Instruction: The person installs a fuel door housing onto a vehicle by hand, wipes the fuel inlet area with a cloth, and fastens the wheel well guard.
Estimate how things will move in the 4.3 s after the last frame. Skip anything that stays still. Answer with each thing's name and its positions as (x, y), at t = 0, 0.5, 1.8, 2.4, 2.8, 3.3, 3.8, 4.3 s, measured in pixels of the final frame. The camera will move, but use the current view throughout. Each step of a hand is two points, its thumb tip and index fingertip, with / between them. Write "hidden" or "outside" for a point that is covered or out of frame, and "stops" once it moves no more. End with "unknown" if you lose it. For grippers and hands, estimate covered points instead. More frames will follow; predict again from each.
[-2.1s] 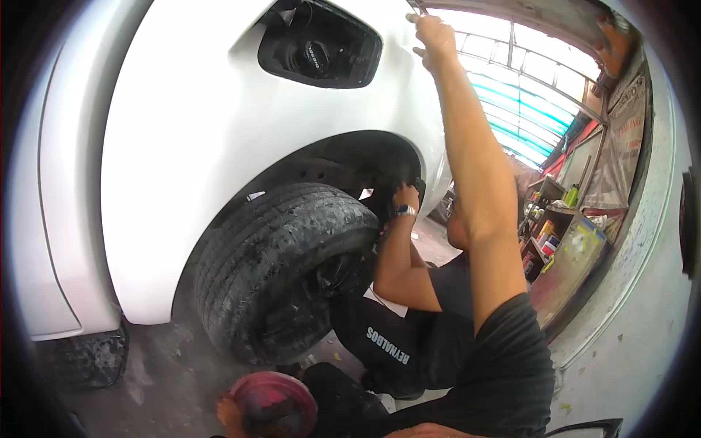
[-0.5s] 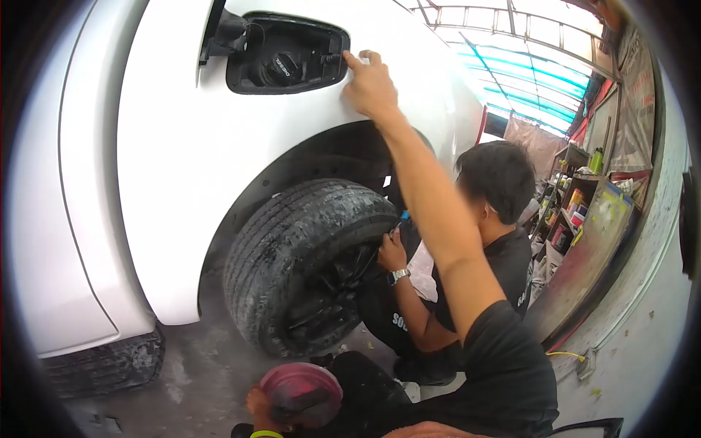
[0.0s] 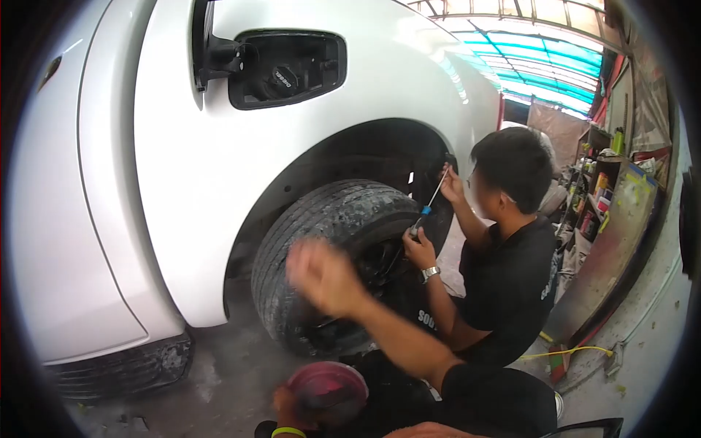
left hand: (300, 389)/(283, 383) (298, 388)/(287, 384) (310, 315)/(299, 317) (334, 83)/(316, 75) (330, 86)/(316, 80) (315, 91)/(310, 82) (296, 94)/(300, 85) (309, 94)/(300, 89)
right hand: (295, 266)/(302, 266) (343, 391)/(340, 381) (350, 384)/(350, 379) (410, 232)/(403, 230) (416, 234)/(415, 226) (425, 226)/(419, 225) (415, 233)/(413, 229) (417, 232)/(415, 226)

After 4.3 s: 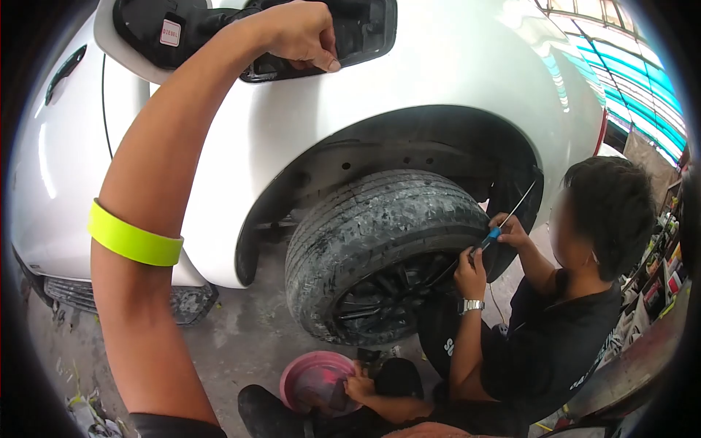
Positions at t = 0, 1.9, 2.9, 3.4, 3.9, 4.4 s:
left hand: (331, 63)/(324, 56) (325, 67)/(319, 62) (315, 69)/(318, 60) (301, 68)/(312, 59) (302, 70)/(311, 63) (304, 63)/(310, 57)
right hand: (477, 251)/(476, 244) (474, 253)/(478, 254) (487, 243)/(489, 250) (481, 247)/(486, 251) (490, 247)/(476, 248) (390, 327)/(388, 325)

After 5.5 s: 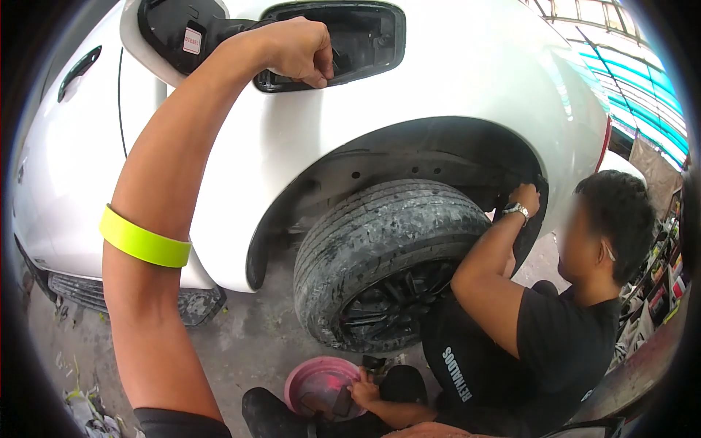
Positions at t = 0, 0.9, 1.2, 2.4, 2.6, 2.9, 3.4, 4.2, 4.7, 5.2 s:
left hand: (315, 80)/(323, 70) (302, 75)/(319, 70) (326, 78)/(316, 69) (353, 68)/(353, 59) (345, 72)/(350, 63) (350, 71)/(350, 62) (354, 69)/(347, 61) (376, 66)/(338, 64) (353, 69)/(343, 65) (349, 70)/(337, 65)
right hand: (347, 386)/(352, 380) (347, 386)/(352, 380) (347, 386)/(352, 379) (348, 385)/(350, 378) (346, 385)/(351, 380) (348, 386)/(349, 378) (348, 386)/(351, 379) (469, 285)/(477, 279) (488, 302)/(476, 297) (450, 308)/(454, 301)

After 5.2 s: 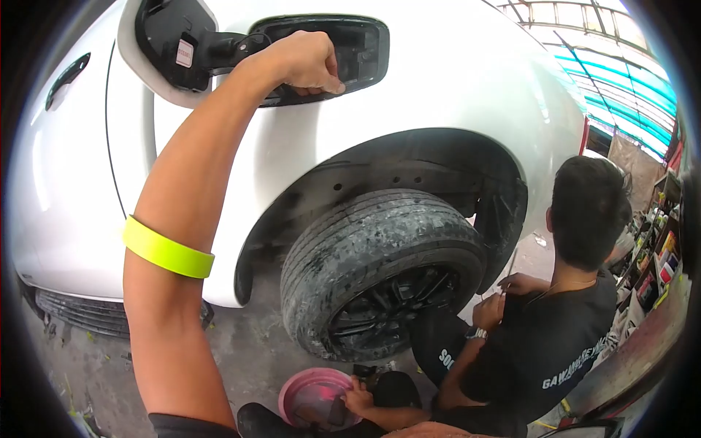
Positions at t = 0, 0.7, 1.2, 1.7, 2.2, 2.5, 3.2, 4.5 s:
left hand: (335, 85)/(323, 80) (347, 81)/(349, 71) (335, 83)/(346, 72) (340, 82)/(347, 72) (347, 79)/(346, 73) (347, 79)/(342, 73) (364, 77)/(336, 72) (348, 79)/(335, 74)
right hand: (438, 313)/(441, 306) (339, 395)/(344, 390) stops

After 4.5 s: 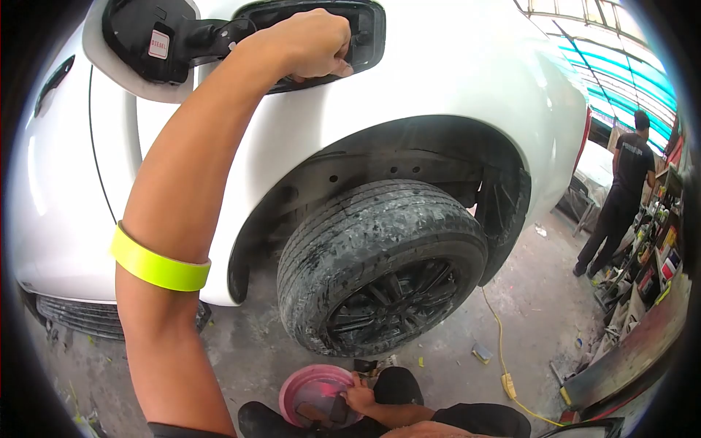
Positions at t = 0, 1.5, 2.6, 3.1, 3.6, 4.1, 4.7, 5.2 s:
left hand: (338, 64)/(324, 59) (324, 72)/(323, 71) (330, 65)/(323, 61) (330, 67)/(321, 62) (330, 69)/(324, 62) (342, 64)/(327, 59) (326, 67)/(326, 60) (383, 115)/(387, 74)

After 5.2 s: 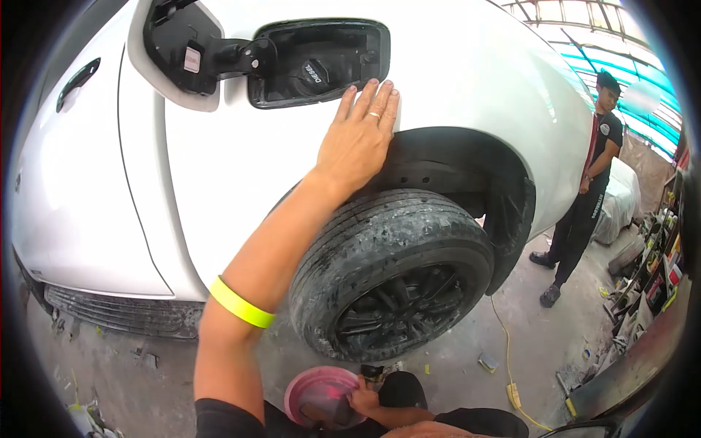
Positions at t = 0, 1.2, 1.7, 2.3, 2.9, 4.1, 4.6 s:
left hand: (388, 127)/(392, 90) (307, 91)/(314, 81) (317, 89)/(319, 86) (309, 90)/(317, 85) (314, 90)/(313, 89) (292, 96)/(296, 88) (316, 94)/(315, 84)

